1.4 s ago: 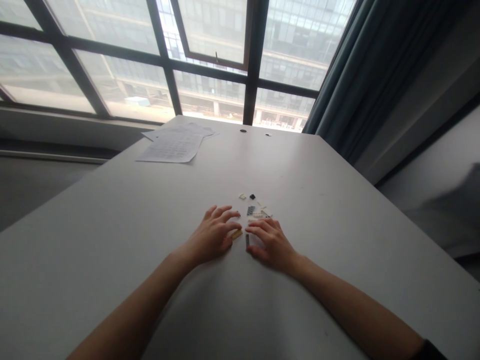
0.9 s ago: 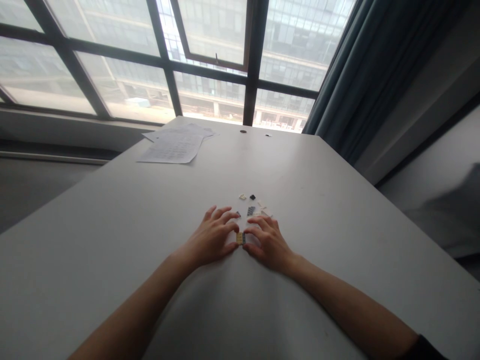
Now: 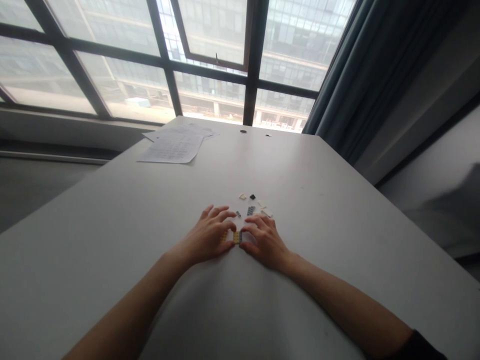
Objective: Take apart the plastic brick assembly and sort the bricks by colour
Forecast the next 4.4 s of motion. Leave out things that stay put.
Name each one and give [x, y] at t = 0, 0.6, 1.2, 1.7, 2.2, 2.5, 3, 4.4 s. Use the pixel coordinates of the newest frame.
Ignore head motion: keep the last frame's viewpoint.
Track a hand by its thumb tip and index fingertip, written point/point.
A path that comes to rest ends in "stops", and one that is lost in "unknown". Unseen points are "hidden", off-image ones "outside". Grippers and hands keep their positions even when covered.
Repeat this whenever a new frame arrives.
long grey brick: hidden hidden hidden [248, 208] [247, 213] [249, 233] stops
wide grey plate: [251, 210] [251, 210] [251, 210] [251, 210] [251, 210] [251, 210] [251, 210] [274, 206]
left hand: [232, 241]/[236, 234] [220, 220]/[220, 213] [221, 219]/[220, 216] [221, 220]/[220, 217] [238, 222]/[240, 217] [233, 222]/[235, 220] [230, 226]/[231, 224] [247, 252]/[250, 244]
right hand: [241, 244]/[241, 232] [261, 230]/[257, 220] [252, 216]/[252, 209] [246, 211]/[248, 207] [250, 207]/[243, 215] [246, 239]/[248, 232] [258, 225]/[258, 214] [278, 203]/[266, 207]

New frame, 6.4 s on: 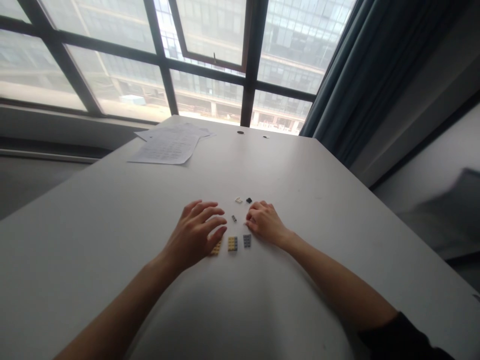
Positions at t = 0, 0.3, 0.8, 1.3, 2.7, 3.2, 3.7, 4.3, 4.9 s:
long white brick: [247, 222] [243, 222] [243, 225] [253, 222] [252, 240] stops
white studded plate: hidden hidden hidden hidden [257, 216] [257, 216] [254, 215] [259, 235] [257, 238]
left hand: [222, 227]/[224, 227] [232, 231]/[235, 222] [239, 229]/[236, 230] [240, 230]/[240, 231] [241, 253]/[247, 244] [216, 217]/[216, 212] [214, 216]/[215, 213] [229, 231]/[231, 227] [243, 258]/[248, 245]
right hand: [246, 222]/[248, 222] [244, 224]/[243, 223] [245, 230]/[247, 218] [256, 228]/[247, 222] [252, 247]/[252, 235] [266, 217]/[256, 210] [257, 219]/[248, 216] [264, 239]/[259, 231] [260, 245]/[256, 235]

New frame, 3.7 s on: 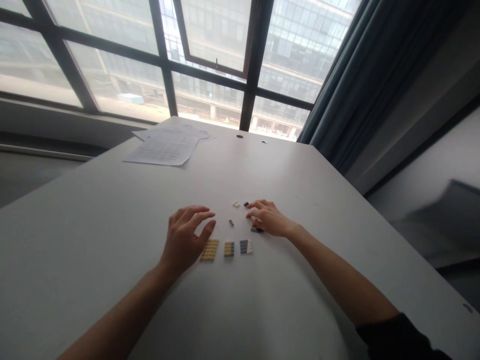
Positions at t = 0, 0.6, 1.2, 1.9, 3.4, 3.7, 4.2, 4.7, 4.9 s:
white studded plate: [252, 220] [257, 241] [255, 244] stops
small grey brick: [231, 223] [231, 223] [231, 223] [231, 223] [242, 228] stops
left hand: [212, 221]/[213, 217] [226, 236]/[228, 232] [240, 264]/[246, 251] [214, 221]/[214, 215] [240, 236]/[243, 231] [242, 238]/[244, 231] [241, 241]/[246, 233] stops
right hand: [255, 224]/[246, 220] [261, 245]/[257, 237] [257, 251]/[254, 241] [248, 230]/[243, 220] [254, 230]/[253, 231] [255, 226]/[251, 229] [248, 226]/[245, 227] [252, 230]/[248, 227] [252, 228]/[248, 229]

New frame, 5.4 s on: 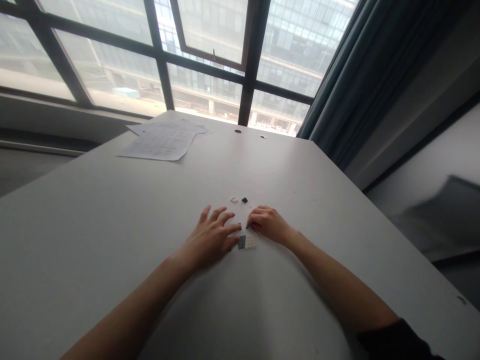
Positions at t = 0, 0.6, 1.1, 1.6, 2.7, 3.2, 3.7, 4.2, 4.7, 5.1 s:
left hand: [237, 238]/[241, 229] [238, 238]/[242, 230] [238, 240]/[244, 232] [238, 239]/[244, 230] [234, 234]/[238, 235] [232, 229]/[235, 229] [252, 232]/[255, 226] [247, 230]/[251, 227] [255, 244]/[259, 236] [256, 244]/[260, 237]
right hand: [252, 222]/[249, 227] [253, 225]/[250, 224] [247, 228]/[245, 227] [251, 225]/[248, 222] [252, 233]/[246, 232] [268, 226]/[260, 223] [263, 227]/[258, 220] [261, 230]/[260, 230] [267, 227]/[263, 223] [267, 232]/[263, 226]

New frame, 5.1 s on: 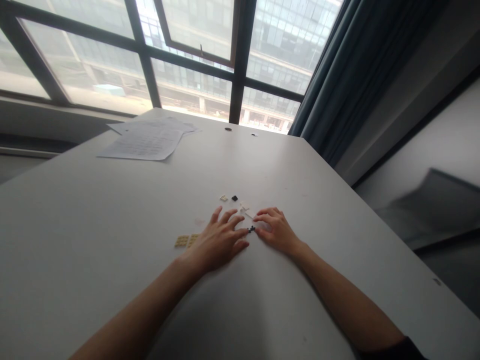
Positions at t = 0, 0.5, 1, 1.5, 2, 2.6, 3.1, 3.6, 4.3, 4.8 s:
flat white tile: [249, 215] [249, 215] [249, 215] [257, 213] [269, 212] [273, 207] [247, 256] stops
flat white tile: [244, 210] [244, 210] [244, 210] [244, 210] [247, 206] [252, 201] [240, 253] stops
left hand: [246, 242]/[250, 234] [246, 242]/[250, 236] [227, 213]/[229, 206] [222, 211]/[224, 207] [250, 205]/[244, 203] [250, 203]/[255, 200] [235, 273]/[241, 259] [236, 281]/[244, 267] [233, 275]/[241, 260] [222, 206]/[226, 199]
right hand: [257, 229]/[253, 223] [256, 231]/[253, 228] [258, 217]/[257, 214] [261, 213]/[260, 215] [271, 217]/[266, 209] [275, 212]/[272, 206] [253, 269]/[245, 248] [252, 268]/[244, 262] [256, 258]/[249, 247] [251, 208]/[241, 206]

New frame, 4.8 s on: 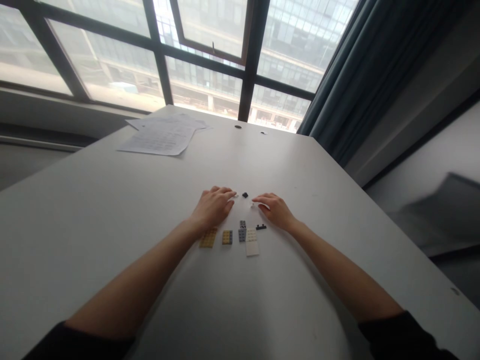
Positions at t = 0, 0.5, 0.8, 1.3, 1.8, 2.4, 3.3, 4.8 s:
small black brick: [259, 227] [259, 227] [259, 227] [259, 227] [259, 227] [259, 227] [259, 227] [307, 213]
small black brick: [264, 226] [264, 226] [264, 226] [264, 226] [264, 226] [264, 226] [264, 226] [311, 213]
small white piece: [253, 206] [252, 218] [249, 224] stops
white square plate: [235, 195] [227, 207] [224, 211] [225, 212] [250, 216] stops
black square plate: [245, 195] [245, 195] [245, 195] [245, 195] [245, 195] [245, 194] [239, 212] [239, 212]
left hand: [232, 201]/[237, 195] [224, 210]/[229, 209] [221, 215]/[226, 215] [223, 214]/[227, 214] [245, 215]/[253, 217] [224, 206]/[230, 203] [200, 215]/[205, 214] [202, 218]/[206, 218]
right hand: [260, 205]/[251, 202] [256, 218]/[251, 218] [252, 222]/[248, 224] [257, 210]/[254, 209] [265, 212]/[262, 211] [247, 197]/[244, 191] [244, 206]/[244, 207] [317, 218]/[312, 211]

